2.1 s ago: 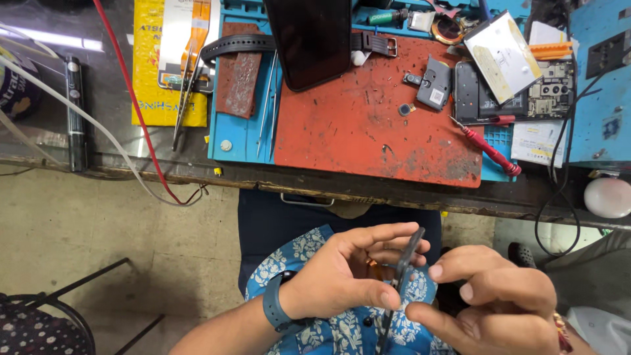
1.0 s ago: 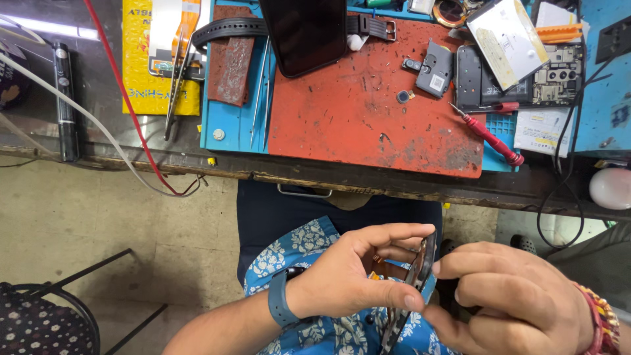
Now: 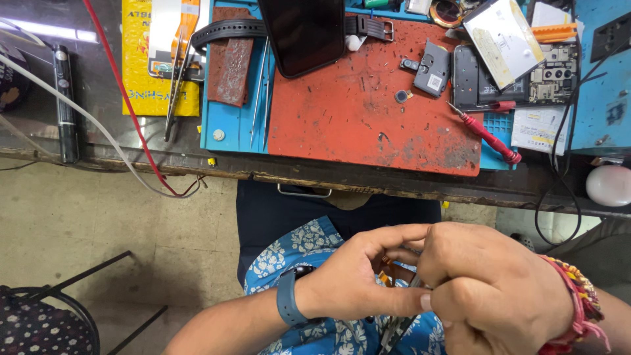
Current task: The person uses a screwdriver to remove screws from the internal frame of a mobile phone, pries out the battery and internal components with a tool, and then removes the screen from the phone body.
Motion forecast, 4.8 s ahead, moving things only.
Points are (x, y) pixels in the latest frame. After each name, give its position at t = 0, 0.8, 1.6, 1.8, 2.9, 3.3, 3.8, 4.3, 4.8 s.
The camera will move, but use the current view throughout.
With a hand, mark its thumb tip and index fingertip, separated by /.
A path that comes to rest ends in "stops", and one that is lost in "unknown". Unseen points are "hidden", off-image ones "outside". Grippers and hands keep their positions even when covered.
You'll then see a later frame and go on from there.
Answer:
phone body frame: (397, 320) (408, 285) (420, 287) (421, 288) (425, 288) (389, 272) (414, 277) (416, 276) (418, 285)
phone screen with orange flex cable: (406, 321) (423, 276) (428, 287) (432, 291) (446, 304) (453, 317) (428, 303) (439, 312) (445, 317)
left hand: (429, 303)/(447, 236) (416, 303)/(436, 240) (413, 321)/(439, 248) (415, 326)/(440, 252) (413, 323)/(442, 251) (382, 283)/(401, 217) (402, 318)/(429, 239) (405, 320)/(432, 239) (407, 327)/(433, 248)
right hand: (441, 297)/(445, 305) (429, 296)/(459, 298) (443, 286)/(446, 272) (445, 291)/(451, 281) (450, 327)/(464, 293) (483, 348)/(489, 288) (438, 333)/(444, 266) (450, 346)/(437, 273) (455, 352)/(439, 284)

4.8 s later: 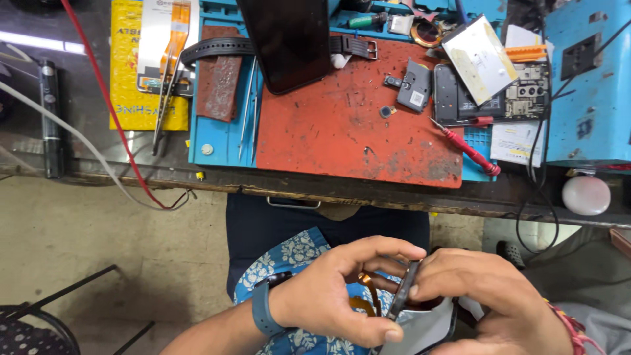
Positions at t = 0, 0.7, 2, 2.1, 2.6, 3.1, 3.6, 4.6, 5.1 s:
phone body frame: (400, 296) (374, 297) (378, 273) (385, 286) (385, 190) (385, 197) (402, 208) (367, 261) (360, 269)
phone screen with orange flex cable: (426, 327) (424, 335) (477, 297) (484, 280) (425, 189) (423, 186) (432, 193) (410, 246) (436, 252)
left hand: (390, 339)/(415, 259) (366, 298)/(390, 232) (376, 341)/(377, 225) (387, 348)/(391, 234) (419, 291)/(469, 289) (430, 299)/(470, 301) (380, 276)/(310, 146) (371, 265)/(353, 164) (364, 281)/(362, 176)
right hand: outside/(420, 296) outside/(454, 340) (497, 340)/(507, 321) (481, 318)/(531, 297) (439, 293)/(453, 186) (430, 228)/(442, 182) (432, 227)/(455, 194) (421, 265)/(429, 242) (455, 272)/(453, 245)

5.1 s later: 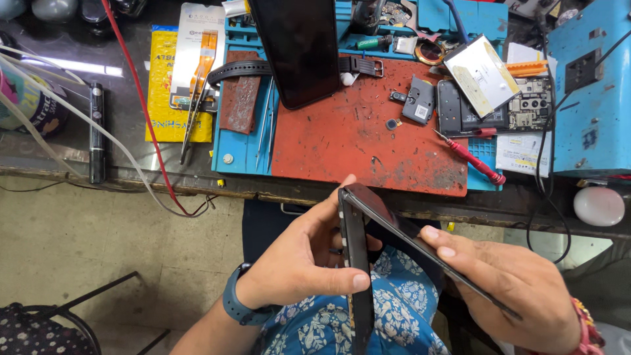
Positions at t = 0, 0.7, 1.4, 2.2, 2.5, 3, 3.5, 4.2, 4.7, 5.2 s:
phone body frame: (358, 268) (344, 276) (339, 275) (324, 273) (325, 270) (337, 267) (338, 273) (339, 266) (329, 253) (335, 230)
phone screen with orange flex cable: (432, 252) (452, 256) (475, 248) (550, 173) (550, 156) (533, 101) (505, 94) (489, 103) stops
red screwdriver: (473, 160) (473, 160) (473, 160) (473, 160) (473, 160) (473, 160) (473, 160) (473, 160) (473, 160) (458, 163)
left hand: (360, 278)/(361, 180) (338, 287)/(361, 194) (312, 285)/(363, 193) (282, 292)/(344, 178) (285, 288)/(345, 177) (305, 274)/(349, 177) (298, 258)/(373, 198) (304, 235)/(371, 204) (296, 199)/(374, 200) (302, 182)/(376, 190)
right hand: (452, 274)/(446, 244) (476, 279)/(466, 245) (493, 261)/(501, 233) (589, 221)/(564, 214) (593, 199)/(575, 200) (596, 137)/(579, 146) (536, 147)/(544, 119) (540, 141)/(562, 128) (484, 167)/(497, 150) (456, 169)/(458, 153)

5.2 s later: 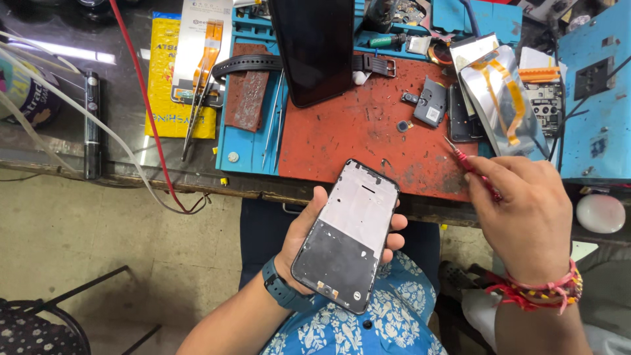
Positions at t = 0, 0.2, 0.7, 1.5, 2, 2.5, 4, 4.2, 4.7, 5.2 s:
phone body frame: (347, 235) (344, 235) (351, 238) (342, 236) (339, 235) (340, 234) (369, 305) stops
red screwdriver: (475, 172) (462, 170) (362, 170) (356, 160) (363, 159) (352, 160) (451, 245) (454, 244) (454, 238) (458, 236)
left hand: (315, 184)/(390, 196) (316, 185)/(387, 196) (324, 189)/(388, 197) (316, 188)/(382, 193) (313, 187)/(379, 193) (312, 187)/(378, 192) (369, 263)/(397, 302) (370, 265)/(400, 304) (364, 257)/(410, 287) (363, 261)/(408, 286)
right hand: (471, 178)/(474, 161) (465, 184)/(467, 164) (408, 199)/(392, 171) (391, 180)/(374, 163) (390, 174)/(374, 159) (380, 163)/(368, 145) (406, 244)/(408, 236) (408, 243)/(408, 235) (413, 237)/(414, 227) (420, 233)/(421, 224)

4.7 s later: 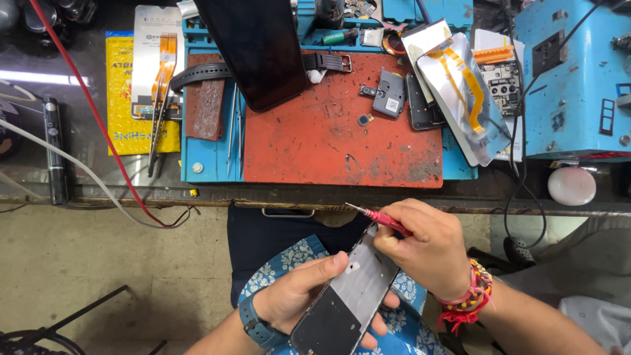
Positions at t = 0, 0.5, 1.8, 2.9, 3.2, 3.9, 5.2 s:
phone body frame: (350, 296) (347, 293) (362, 308) (348, 293) (351, 296) (336, 257) (332, 260)
red screwdriver: (386, 220) (401, 218) (389, 247) (459, 232) (451, 190) (414, 156) (383, 134)
left hand: (337, 249)/(387, 273) (335, 254)/(383, 273) (347, 281)/(388, 278) (334, 263)/(384, 262) (332, 264)/(383, 261) (309, 217)/(371, 227) (299, 227)/(353, 220)
right hand: (383, 224)/(382, 215) (391, 220)/(390, 211) (390, 254)/(380, 237) (448, 250)/(453, 249) (440, 204)/(447, 212) (412, 172)/(412, 141) (523, 13)/(527, 12)

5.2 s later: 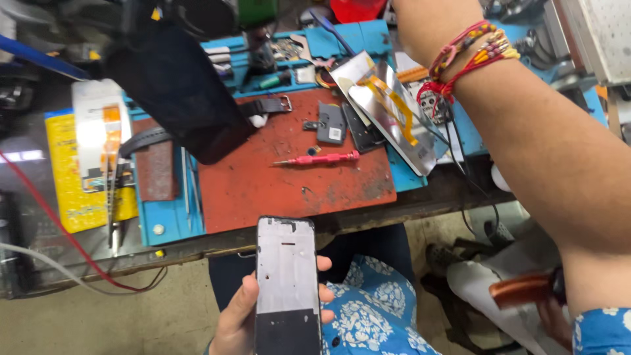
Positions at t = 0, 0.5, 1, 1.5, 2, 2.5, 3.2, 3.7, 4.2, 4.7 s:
phone body frame: (288, 294) (273, 304) (275, 295) (281, 263) hidden hidden hidden hidden hidden hidden
small black earbud: hidden hidden (529, 217) (529, 217) (529, 217) (529, 217) (435, 258) (384, 280) (330, 302) (293, 253)
left hand: (243, 274)/(303, 246) (229, 291)/(281, 251) (236, 308)/(286, 241) (256, 339)/(295, 193) (248, 295)/(269, 207) (249, 297)/(268, 239) (287, 301)/(295, 247) (375, 318)/(367, 264) (348, 308)/(347, 285) (310, 260)/(305, 232)
right hand: (404, 16)/(408, 14) (401, 16)/(402, 12) (380, 15)/outside (369, 270)/(332, 251) (526, 194)/(507, 192) (520, 195)/(512, 196) (494, 211)/(482, 198) (415, 253)/(407, 246) (385, 284)/(373, 269) (353, 244)/(338, 226)

